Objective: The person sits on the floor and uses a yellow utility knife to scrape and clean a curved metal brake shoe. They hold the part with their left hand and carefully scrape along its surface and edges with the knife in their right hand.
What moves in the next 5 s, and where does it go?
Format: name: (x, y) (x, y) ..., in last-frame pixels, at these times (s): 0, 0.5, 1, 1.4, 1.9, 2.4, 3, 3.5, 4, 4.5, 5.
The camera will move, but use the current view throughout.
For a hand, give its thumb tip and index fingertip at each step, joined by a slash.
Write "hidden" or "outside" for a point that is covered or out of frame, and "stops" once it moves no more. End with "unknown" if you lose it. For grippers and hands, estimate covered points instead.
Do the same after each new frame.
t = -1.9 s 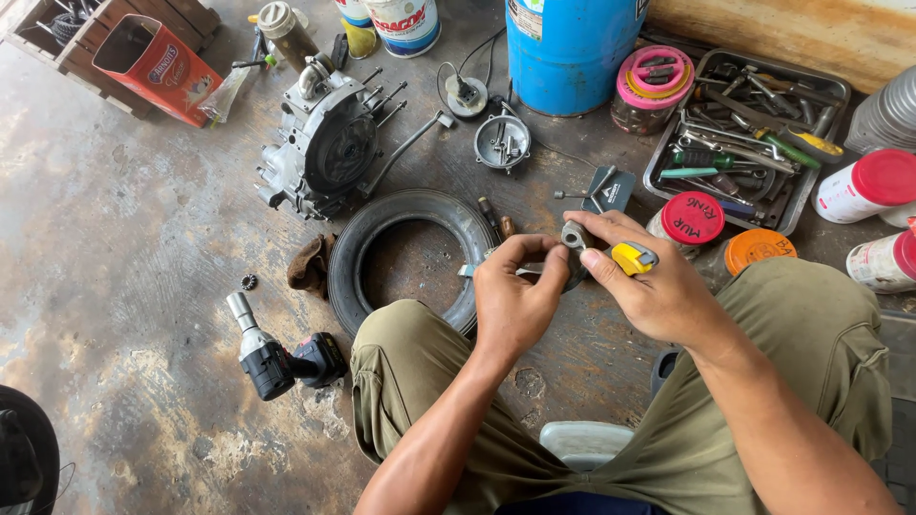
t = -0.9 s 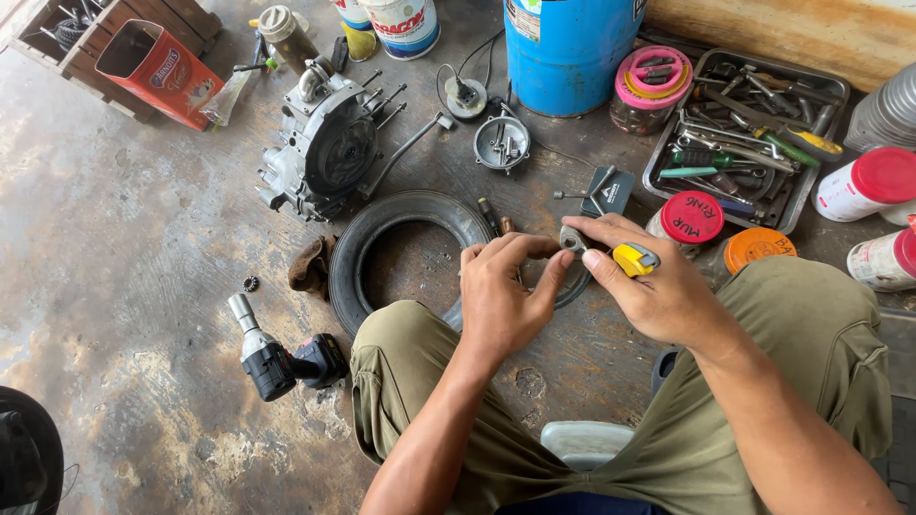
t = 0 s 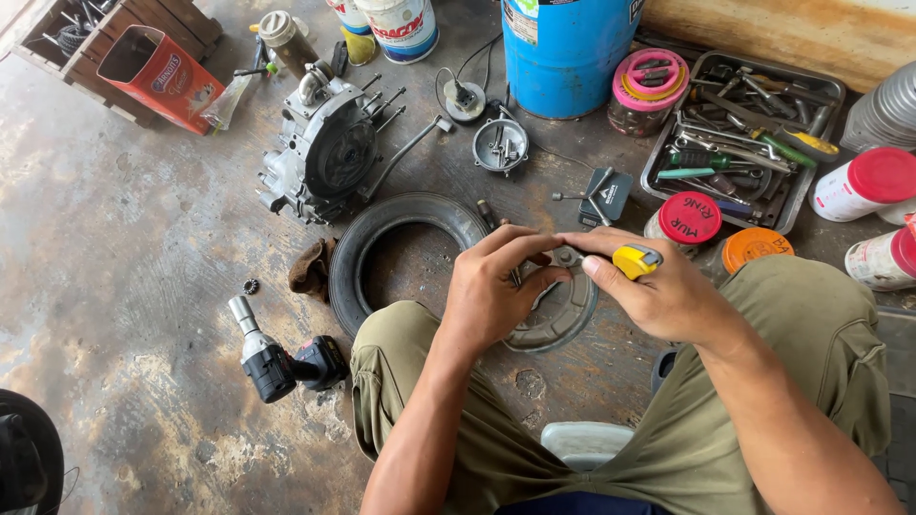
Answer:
yellow utility knife: (635, 260) (642, 262) (628, 280) (629, 278) (646, 263) (722, 227) (609, 197) (592, 277) (586, 295) (808, 170) (791, 196)
curved metal brake shoe: (575, 315) (598, 329) (590, 320) (590, 316) (588, 311) (632, 274) (599, 248) (567, 315) (580, 343) (607, 206) (607, 206)
curved metal brake shoe: (475, 271) (475, 271) (475, 271) (475, 271) (475, 271) (475, 271) (475, 271) (519, 254) (551, 215) (595, 177) (590, 112)
left hand: (565, 269)/(561, 238) (562, 264)/(557, 264) (567, 257)/(561, 257) (563, 254)/(558, 256) (536, 235)/(558, 243) (566, 280)/(580, 275) (516, 209)/(515, 210) (486, 260)/(489, 262) (537, 252)/(534, 252) (533, 224)/(556, 233) (540, 209)/(570, 214)
right hand: (588, 261)/(564, 244) (594, 265)/(563, 254) (591, 270)/(563, 251) (593, 265)/(562, 245) (602, 255)/(573, 236) (655, 225)/(632, 195) (605, 220)/(611, 208) (583, 294)/(584, 290) (597, 316)/(603, 311) (760, 151)/(726, 185) (704, 191)/(731, 159)

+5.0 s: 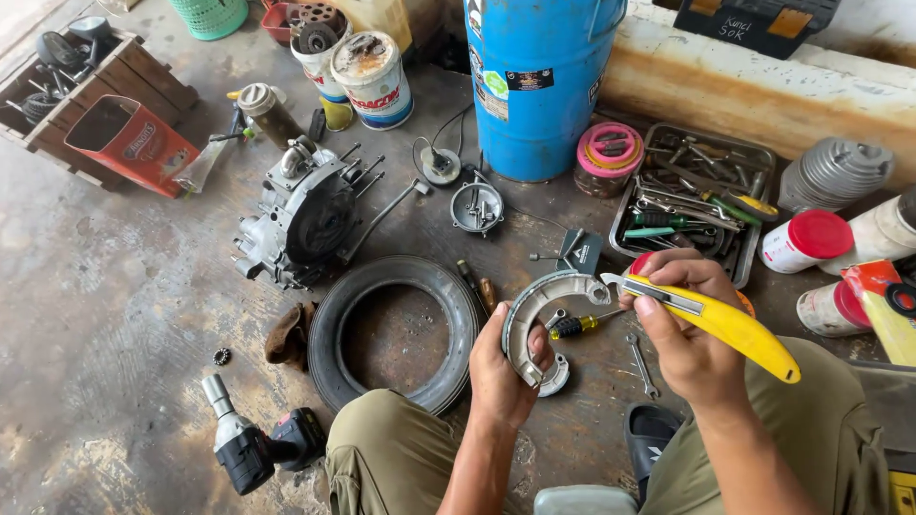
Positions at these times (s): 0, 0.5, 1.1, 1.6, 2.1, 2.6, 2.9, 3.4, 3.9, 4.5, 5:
yellow utility knife: (711, 318) (700, 308) (665, 319) (684, 319) (684, 325) (684, 326) (626, 344) (593, 348) (574, 347) (629, 349) (589, 334)
curved metal brake shoe: (521, 313) (512, 291) (542, 296) (502, 297) (505, 301) (499, 303) (500, 303) (522, 312) (538, 315) (492, 299) (492, 297)
left hand: (498, 306)/(526, 312) (490, 313)/(529, 315) (539, 326)/(554, 299) (527, 326)/(521, 292) (528, 332)/(520, 310) (526, 330)/(516, 309) (527, 330)/(509, 313) (544, 337)/(518, 314) (569, 347)/(522, 321) (509, 327)/(482, 309) (509, 320)/(486, 299)
right hand: (640, 306)/(659, 281) (648, 284)/(649, 256) (608, 297)/(602, 266) (606, 322)/(603, 293) (600, 325)/(611, 301) (600, 319)/(608, 297) (583, 309)/(579, 289) (569, 315)/(568, 290) (564, 299)/(566, 280) (585, 299)/(586, 297) (552, 292)/(558, 281)

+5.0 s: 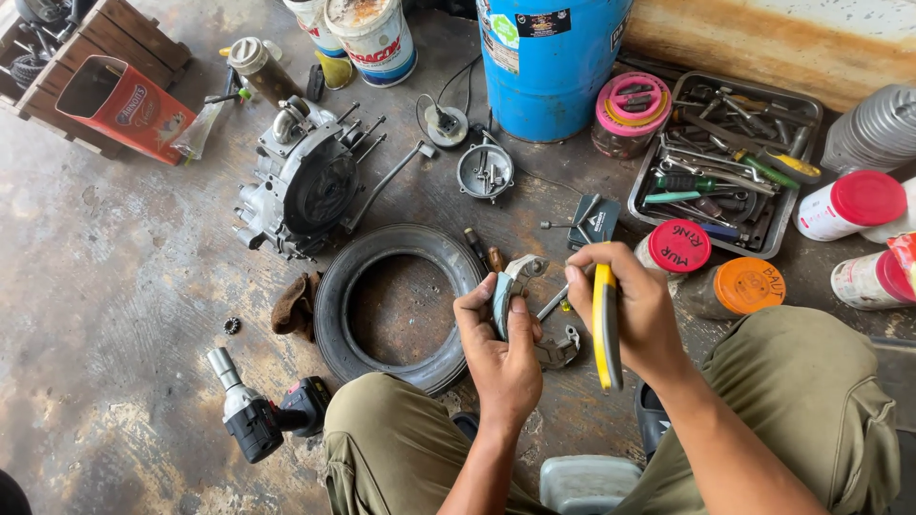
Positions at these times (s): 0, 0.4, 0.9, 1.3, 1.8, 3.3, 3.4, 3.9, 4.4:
yellow utility knife: (605, 325) (580, 326) (587, 325) (568, 328) (624, 301) (627, 262) (626, 266) (649, 262) (602, 308)
curved metal brake shoe: (504, 302) (511, 303) (518, 305) (523, 304) (501, 289) (537, 303) (540, 302) (515, 307) (518, 302)
left hand: (519, 307)/(495, 284) (523, 305)/(502, 281) (534, 305)/(510, 288) (535, 303)/(510, 296) (515, 288)/(491, 273) (538, 311)/(535, 298) (538, 311)/(535, 297) (491, 294)/(512, 274) (504, 296)/(518, 275)
right hand: (566, 279)/(573, 267) (561, 282)/(552, 277) (564, 283)/(552, 276) (551, 285)/(548, 273) (577, 266)/(571, 264) (568, 290)/(569, 293) (565, 288)/(568, 293) (590, 278)/(596, 290) (565, 285)/(560, 281)

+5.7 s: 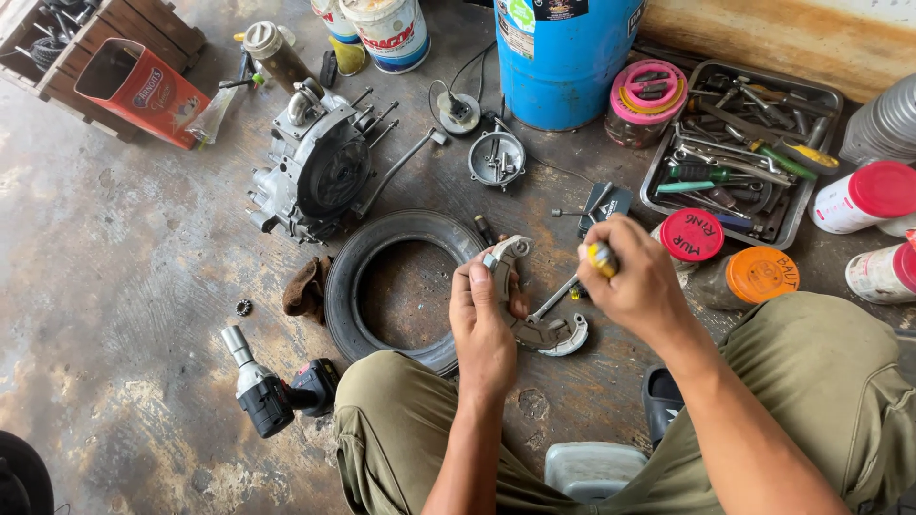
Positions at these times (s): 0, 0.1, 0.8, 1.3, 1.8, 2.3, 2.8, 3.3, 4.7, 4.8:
yellow utility knife: (603, 259) (607, 238) (694, 276) (700, 283) (706, 299) (691, 304) (696, 317) (684, 317) (668, 327) (668, 326)
curved metal brake shoe: (502, 288) (505, 290) (518, 302) (532, 307) (537, 307) (538, 306) stops
left hand: (474, 270)/(498, 254) (477, 273)/(504, 253) (495, 280)/(516, 248) (518, 287)/(544, 267) (523, 288)/(549, 270) (522, 287)/(548, 271) (523, 286)/(548, 270) (521, 283)/(545, 267) stops
right hand: (584, 252)/(590, 247) (584, 237)/(588, 240) (671, 267)/(628, 260) (606, 287)/(614, 257) (604, 292)/(608, 272) (593, 294)/(594, 275) (596, 302)/(600, 278) (591, 295)/(598, 277) (582, 285)/(591, 268) (579, 287)/(590, 270)

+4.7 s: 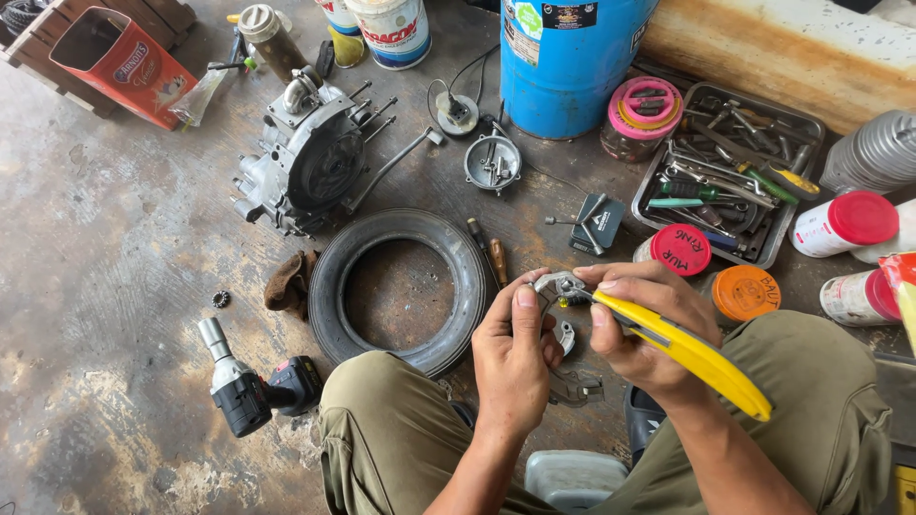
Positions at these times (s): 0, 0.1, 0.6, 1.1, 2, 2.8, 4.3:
yellow utility knife: (681, 348) (681, 347) (676, 356) (655, 367) (644, 374) (632, 376) (691, 330)
right hand: (593, 300)/(606, 283) (590, 302)/(605, 286) (587, 308)/(611, 295) (585, 312)/(611, 309) (586, 312)/(610, 313) (579, 311)/(600, 312) (648, 276)/(656, 248)

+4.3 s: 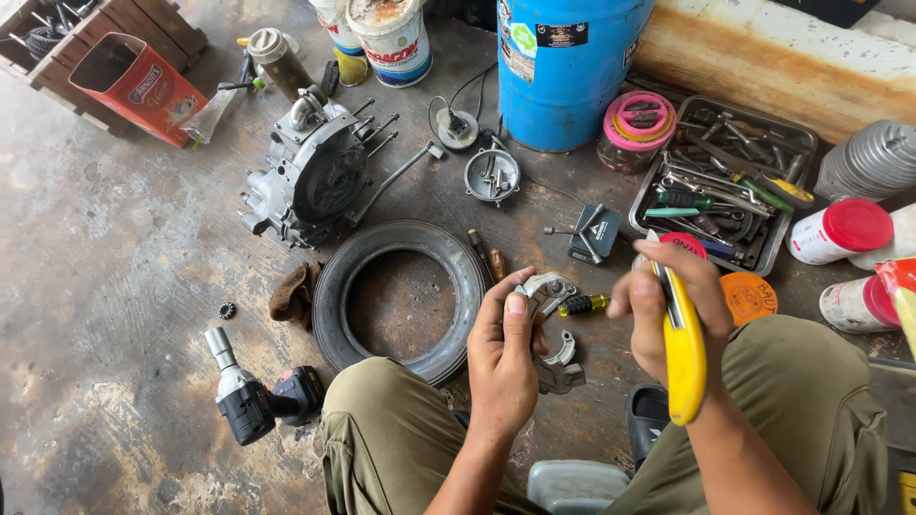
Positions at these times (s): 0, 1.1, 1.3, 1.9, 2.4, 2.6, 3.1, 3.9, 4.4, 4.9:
yellow utility knife: (680, 332) (648, 339) (651, 338) (667, 328) (650, 335) (642, 340) (649, 346) (647, 349) stops
curved metal brake shoe: (537, 315) (571, 378) (576, 384) (591, 373) (585, 376) stops
left hand: (516, 299)/(534, 276) (555, 305)/(555, 306) (552, 306)/(550, 307) (500, 263)/(494, 275) (557, 300)/(554, 295) (553, 294)/(547, 298) (552, 292)/(556, 299) (559, 301)/(549, 303) (553, 296)/(547, 297) (562, 304)/(552, 292)
right hand: (638, 280)/(644, 253) (573, 315)/(571, 291) (571, 318)/(570, 296) (570, 312)/(565, 289) (574, 312)/(573, 288) (571, 309)/(567, 290) (574, 310)/(570, 296) (572, 314)/(569, 299) (568, 312)/(565, 304) (575, 310)/(572, 295)

